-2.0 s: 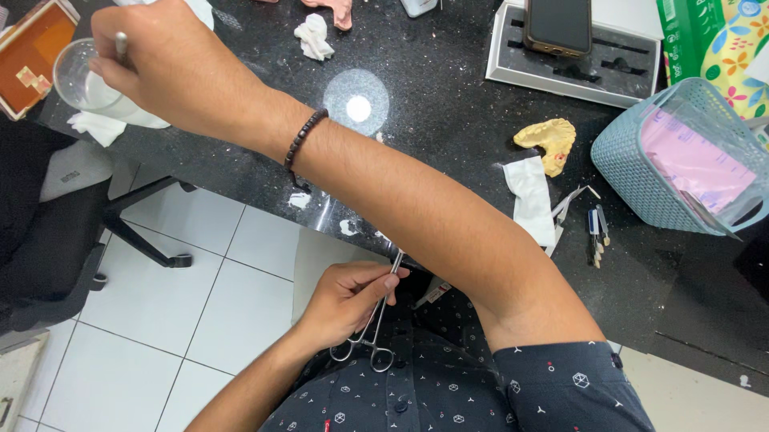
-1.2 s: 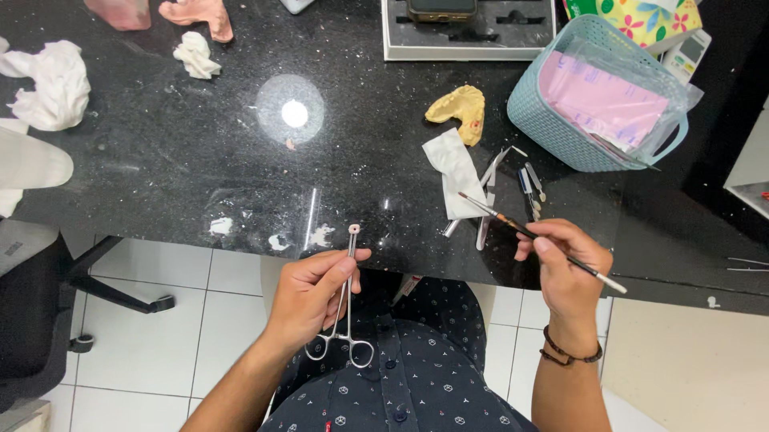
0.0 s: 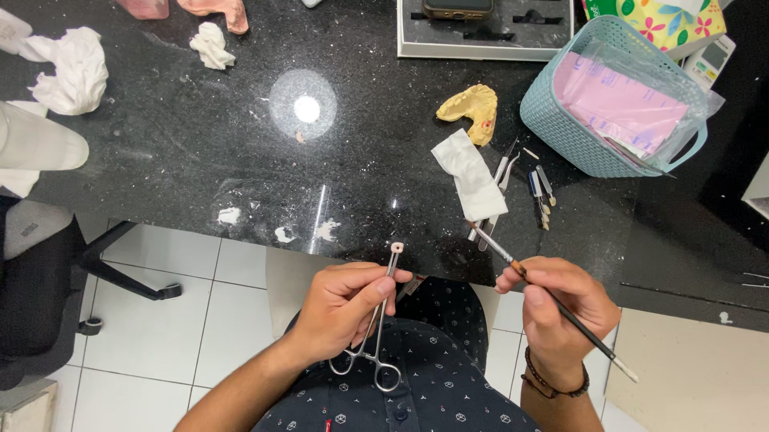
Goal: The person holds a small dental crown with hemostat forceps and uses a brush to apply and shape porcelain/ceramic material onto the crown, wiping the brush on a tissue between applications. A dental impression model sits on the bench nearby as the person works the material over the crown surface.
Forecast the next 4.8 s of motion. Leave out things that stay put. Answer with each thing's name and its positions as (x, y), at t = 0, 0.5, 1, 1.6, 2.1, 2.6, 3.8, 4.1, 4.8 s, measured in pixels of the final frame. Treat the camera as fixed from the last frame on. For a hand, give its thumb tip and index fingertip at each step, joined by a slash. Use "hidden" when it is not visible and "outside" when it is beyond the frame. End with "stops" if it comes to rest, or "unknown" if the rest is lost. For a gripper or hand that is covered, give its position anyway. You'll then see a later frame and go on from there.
steel hemostat forceps with dental crown: (379, 319) (377, 339) (384, 309) (373, 353) (373, 355) (371, 357) (392, 304) stops
black-handled fine brush: (554, 302) (546, 327) (533, 258) (519, 234) (526, 293) (521, 310) (566, 344) (547, 351) (546, 357)
folded white tissue: (470, 175) (470, 175) (470, 175) (447, 201) (422, 284) (418, 299) (441, 208) stops
left hand: (384, 281)/(404, 279) (391, 297)/(411, 303) (390, 283)/(400, 269) (396, 319)/(415, 325) (402, 325)/(418, 331) (402, 328)/(415, 336) (395, 317)/(403, 285) stops
right hand: (533, 283)/(535, 270) (500, 299)/(515, 293) (495, 222)/(503, 216) (464, 202)/(481, 202) (457, 278)/(482, 275) (451, 286)/(478, 295) (525, 324)/(525, 307) (498, 331)/(504, 315) (494, 336)/(497, 317)

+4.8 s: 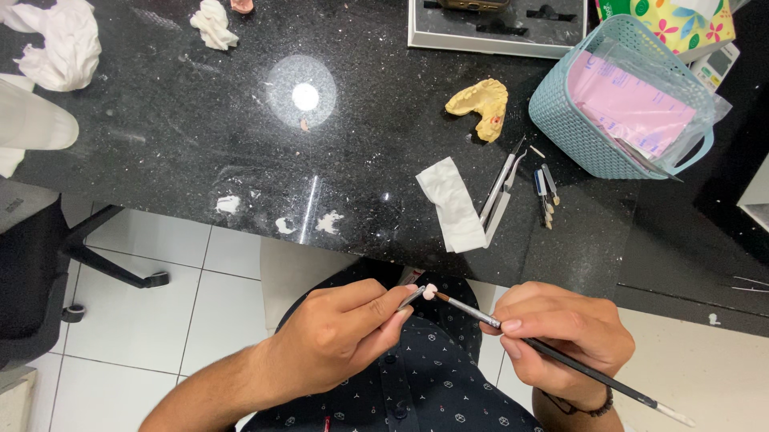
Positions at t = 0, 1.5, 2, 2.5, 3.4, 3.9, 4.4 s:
steel hemostat forceps with dental crown: (402, 304) (355, 364) (357, 365) stops
black-handled fine brush: (558, 356) (550, 343) (551, 344) (552, 346) (565, 336) stops
left hand: (406, 316)/(415, 287) (392, 344)/(411, 349) (394, 345)/(410, 354) (396, 347)/(412, 354) (397, 352)/(415, 356) stops
right hand: (504, 334)/(510, 316) (515, 332)/(521, 320) (511, 334)/(515, 323) (514, 334)/(517, 324) (513, 331)/(518, 318) (518, 329)/(519, 316) (523, 329)/(520, 314)

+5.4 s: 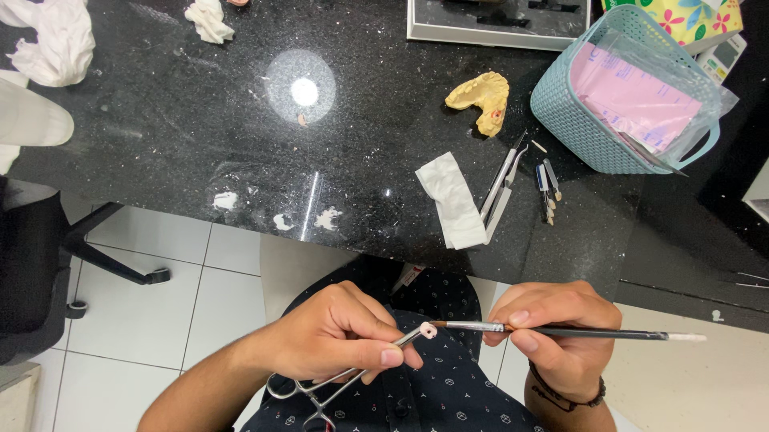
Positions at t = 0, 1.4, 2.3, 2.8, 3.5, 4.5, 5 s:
steel hemostat forceps with dental crown: (356, 371) (405, 288) (380, 280) (390, 257) (387, 308) (373, 352) (379, 346)
black-handled fine brush: (567, 332) (560, 353) (539, 292) (485, 292) (553, 298) (555, 340) (524, 337)
left hand: (396, 354)/(414, 358) (395, 303)/(409, 265) (378, 246)/(392, 243) (375, 231)/(392, 232) (383, 265)/(410, 277) (387, 318)/(416, 339) (395, 311)/(420, 320)
right hand: (519, 329)/(517, 314) (516, 329)/(532, 318) (511, 272)/(495, 258) (429, 281)/(436, 266) (579, 313)/(524, 261) (533, 329)/(531, 307) (487, 321)/(500, 307)

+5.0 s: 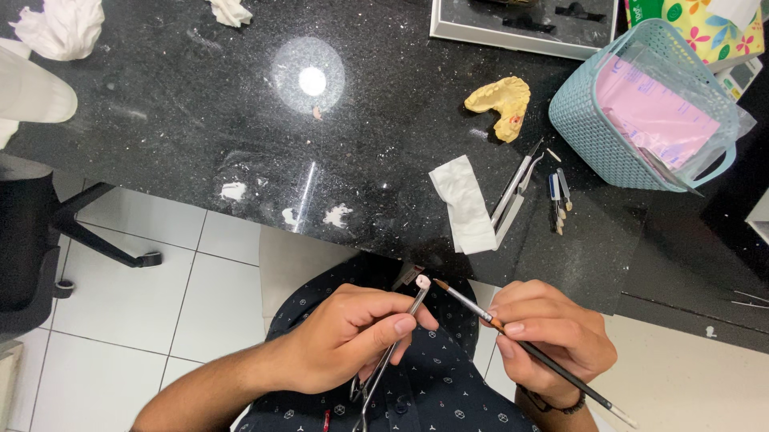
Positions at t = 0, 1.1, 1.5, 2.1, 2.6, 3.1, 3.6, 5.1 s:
steel hemostat forceps with dental crown: (388, 353) (408, 289) (445, 242) (493, 292) (447, 279) (299, 194) (216, 156) (353, 202)
black-handled fine brush: (535, 352) (520, 313) (537, 252) (602, 294) (526, 284) (510, 131) (404, 44) (475, 314)
left hand: (406, 318)/(429, 328) (383, 263)/(404, 269) (424, 258)/(442, 239) (454, 319)/(481, 324) (442, 292)/(452, 262) (292, 191)/(324, 175) (206, 153)/(240, 131) (345, 189)/(380, 178)
right hand: (497, 332)/(512, 320) (502, 335)/(483, 289) (496, 222)/(509, 228) (557, 265)/(568, 272) (500, 278)/(498, 260) (471, 132)/(446, 86) (360, 56)/(362, 66) (405, 299)/(418, 287)

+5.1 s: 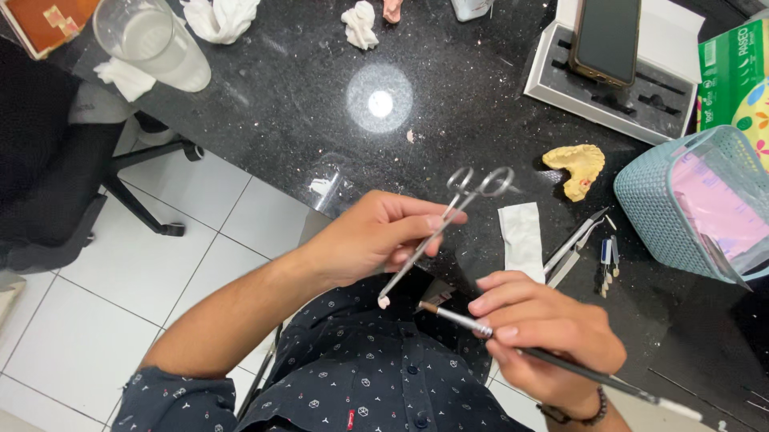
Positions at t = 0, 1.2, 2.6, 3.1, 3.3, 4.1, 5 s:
steel hemostat forceps with dental crown: (436, 234) (491, 284) stops
black-handled fine brush: (553, 359) (528, 409) (537, 404) (526, 407) (529, 411) stops
left hand: (436, 222)/(462, 219) (501, 267)/(524, 276) (504, 268)/(528, 275) stops
right hand: (483, 331)/(504, 324) (481, 381)/(500, 376) (493, 373)/(514, 373) (482, 369)/(507, 368) (485, 372)/(506, 372) (479, 375)/(503, 376) (480, 368)/(502, 373)

